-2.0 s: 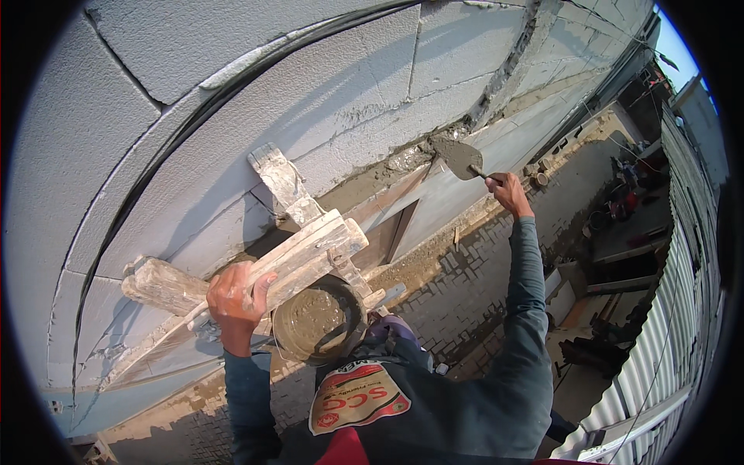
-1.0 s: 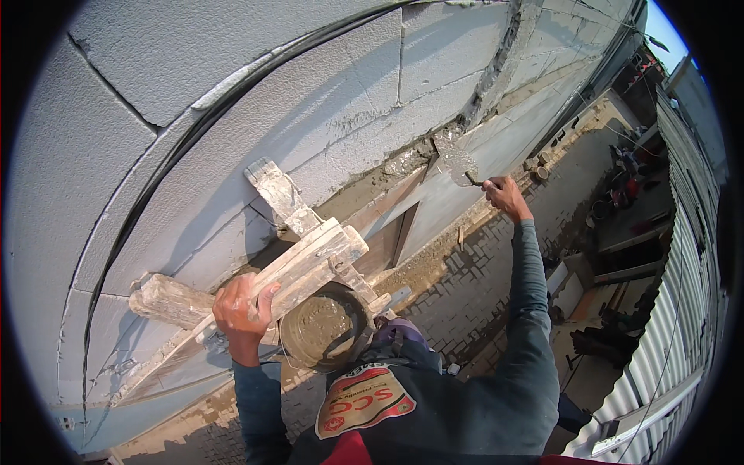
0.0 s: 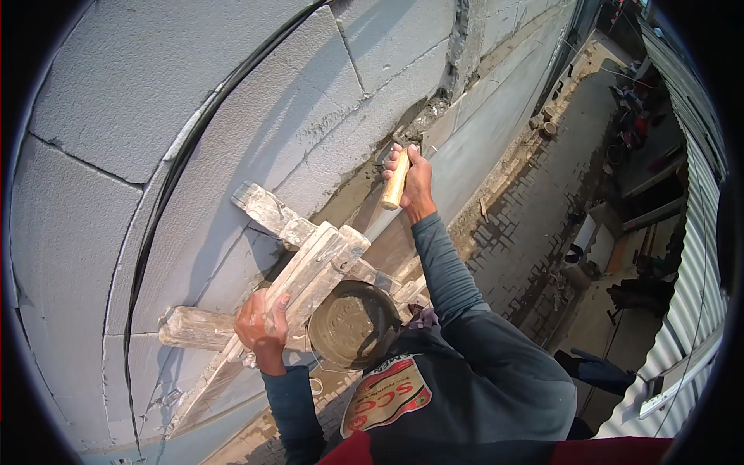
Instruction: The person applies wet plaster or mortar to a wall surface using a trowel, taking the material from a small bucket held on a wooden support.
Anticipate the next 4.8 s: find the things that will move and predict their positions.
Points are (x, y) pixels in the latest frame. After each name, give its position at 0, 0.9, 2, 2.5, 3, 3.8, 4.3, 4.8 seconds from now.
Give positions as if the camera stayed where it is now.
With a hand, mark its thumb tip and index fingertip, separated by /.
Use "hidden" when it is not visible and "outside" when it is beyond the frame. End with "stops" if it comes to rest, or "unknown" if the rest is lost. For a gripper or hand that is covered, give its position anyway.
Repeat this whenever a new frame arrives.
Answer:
pointed metal trowel with wooden handle: (399, 163) (441, 156) (457, 138) (462, 141) (414, 191) (406, 199) (427, 196) (410, 196)
right hand: (412, 141)/(396, 143) (454, 158)/(451, 173) (470, 136)/(471, 151) (474, 143)/(474, 158) (424, 196)/(426, 211) (418, 205)/(425, 219) (442, 193)/(431, 205) (424, 193)/(411, 205)

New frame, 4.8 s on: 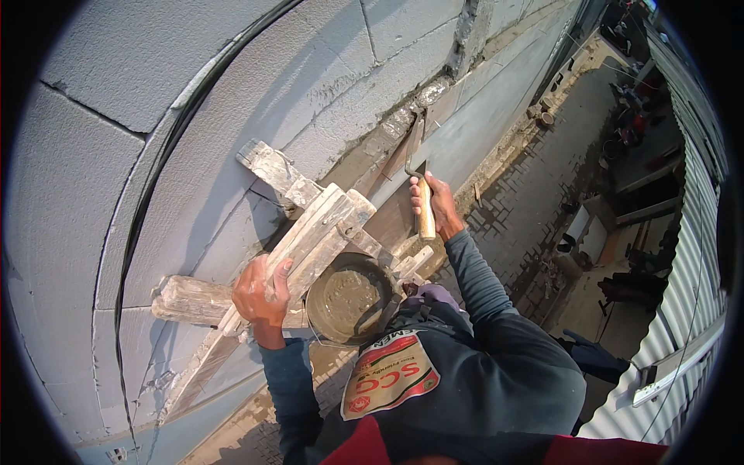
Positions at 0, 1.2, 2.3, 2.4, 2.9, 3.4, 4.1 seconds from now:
pointed metal trowel with wooden handle: (413, 169) (424, 188) (366, 288) (366, 290) (394, 278) (488, 147) (438, 111)
right hand: (427, 167)/(413, 178) (449, 199)/(450, 213) (387, 289)/(398, 286) (389, 292)/(399, 288) (427, 282)/(440, 289) (504, 158)/(506, 179) (447, 102)/(438, 100)

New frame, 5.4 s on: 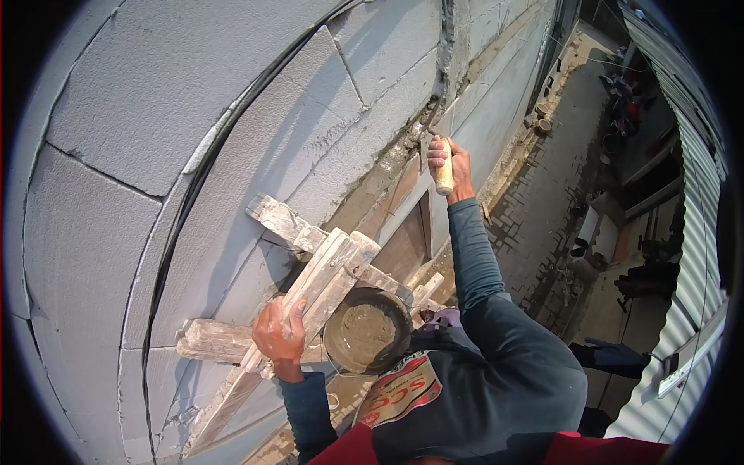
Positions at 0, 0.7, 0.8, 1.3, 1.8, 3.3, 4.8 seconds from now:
pointed metal trowel with wooden handle: (437, 139) (429, 149) (429, 149) (461, 136) (448, 142) (423, 178) (438, 148)
right hand: (444, 130)/(437, 132) (441, 145)/(430, 153) (448, 140)/(437, 149) (469, 140)/(465, 152) (453, 146)/(458, 161) (437, 182)/(437, 196) (444, 157)/(434, 163)

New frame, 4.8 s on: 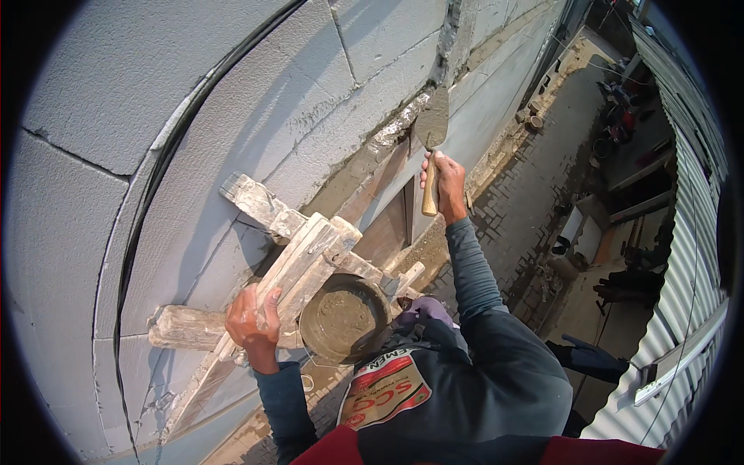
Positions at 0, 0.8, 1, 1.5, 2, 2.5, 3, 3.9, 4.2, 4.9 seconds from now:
pointed metal trowel with wooden handle: (431, 137) (457, 116) (448, 133) (470, 114) (450, 121) (449, 130) (443, 134) (460, 126) (458, 127) (434, 141)
right hand: (437, 147)/(426, 152) (466, 116)/(458, 120) (445, 138)/(439, 146) (451, 121)/(446, 127) (459, 128)/(452, 137) (464, 136)/(459, 149) (455, 140)/(451, 154) (477, 129)/(476, 143) (474, 129)/(471, 144) (440, 154)/(430, 161)

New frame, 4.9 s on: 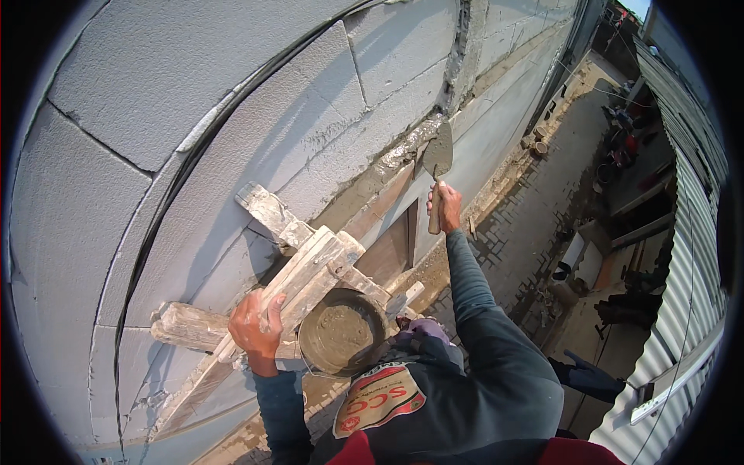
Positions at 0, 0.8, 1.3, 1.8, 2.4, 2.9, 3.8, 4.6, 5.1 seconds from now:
pointed metal trowel with wooden handle: (437, 165) (427, 170) (383, 211) (388, 214) (413, 206) (387, 210) (421, 211) (422, 208) (408, 226)
right hand: (442, 177)/(432, 184) (423, 181)/(416, 186) (394, 221)/(382, 231) (405, 225)/(397, 237) (424, 212)/(410, 218) (397, 219)/(385, 226) (434, 225)/(433, 239) (434, 223)/(436, 237) (427, 235)/(431, 250)

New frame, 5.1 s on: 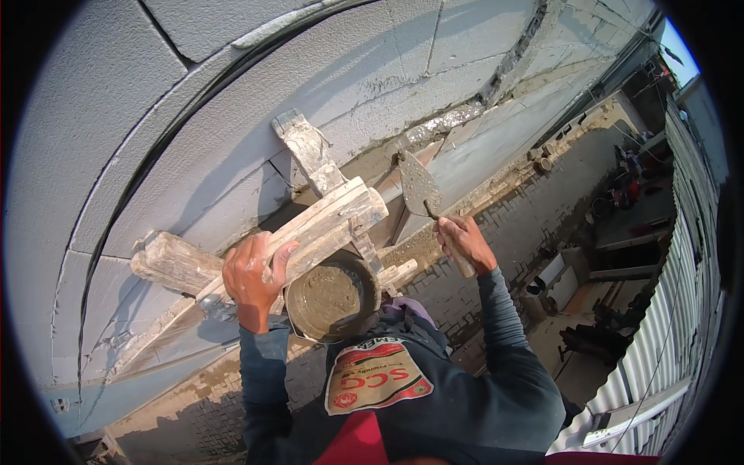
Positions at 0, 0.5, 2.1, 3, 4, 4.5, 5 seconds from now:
pointed metal trowel with wooden handle: (425, 201) (505, 146) (484, 152) (439, 170) (438, 184) (460, 178) (449, 185)
right hand: (444, 214)/(442, 230) (496, 161)/(489, 168) (469, 176)/(482, 165) (438, 199)/(448, 185) (438, 198)/(427, 206) (463, 193)/(466, 210) (459, 201)/(459, 216)

